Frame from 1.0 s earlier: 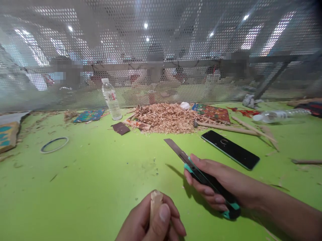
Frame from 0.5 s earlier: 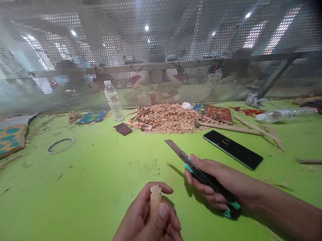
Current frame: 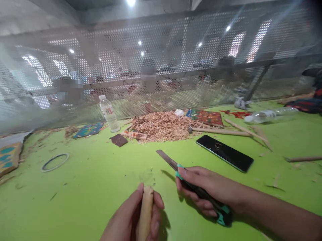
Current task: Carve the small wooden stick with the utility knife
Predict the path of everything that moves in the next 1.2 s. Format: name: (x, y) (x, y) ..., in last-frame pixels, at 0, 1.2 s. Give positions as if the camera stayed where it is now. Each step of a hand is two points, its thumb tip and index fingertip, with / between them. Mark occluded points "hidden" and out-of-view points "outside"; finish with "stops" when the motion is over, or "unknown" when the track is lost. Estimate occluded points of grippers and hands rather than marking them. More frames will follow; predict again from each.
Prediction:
small wooden stick: (146, 213) (160, 176)
black and teal utility knife: (195, 188) (195, 171)
left hand: (147, 178)/(161, 203) (158, 162)/(175, 183)
right hand: (172, 169)/(181, 189) (185, 159)/(184, 180)

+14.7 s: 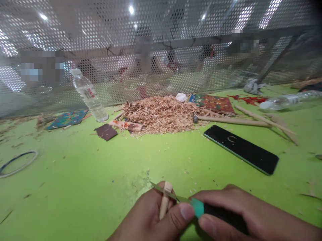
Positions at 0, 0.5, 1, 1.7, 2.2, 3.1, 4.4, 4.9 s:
small wooden stick: (165, 202) (164, 203) (165, 207) (167, 208) (166, 210) (166, 208) hidden (166, 211)
black and teal utility knife: (204, 210) (204, 211) (204, 210) (211, 218) (208, 216) (206, 213) (206, 219) (225, 200)
left hand: (204, 203)/(181, 219) (197, 206)/(181, 215) (226, 228)/(191, 221) (208, 219)/(192, 231) (213, 228)/(181, 223) (200, 208)/(183, 220) unknown
right hand: (190, 223)/(193, 235) (188, 232)/(191, 229) (189, 235)/(189, 235) (192, 200)/(222, 240) (194, 209)/(224, 240) (189, 240)/(189, 230) (191, 206)/outside (200, 176)/(195, 208)

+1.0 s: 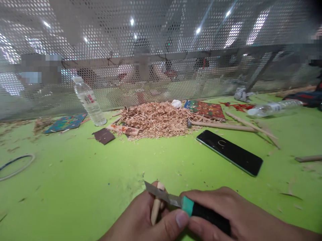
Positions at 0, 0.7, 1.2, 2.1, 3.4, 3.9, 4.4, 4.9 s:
black and teal utility knife: (194, 208) (198, 214) (196, 212) (195, 211) (194, 216) (210, 197) (196, 207) (195, 213)
left hand: (206, 218)/(181, 218) (193, 213)/(182, 228) (197, 220)/(172, 221) (187, 205)/(175, 220) unknown
right hand: (178, 231)/(181, 233) (181, 197)/(208, 235) (182, 205)/(210, 235) (178, 236)/(180, 229) (180, 203)/(182, 240) (188, 175)/(186, 206) (183, 218)/outside (181, 207)/outside

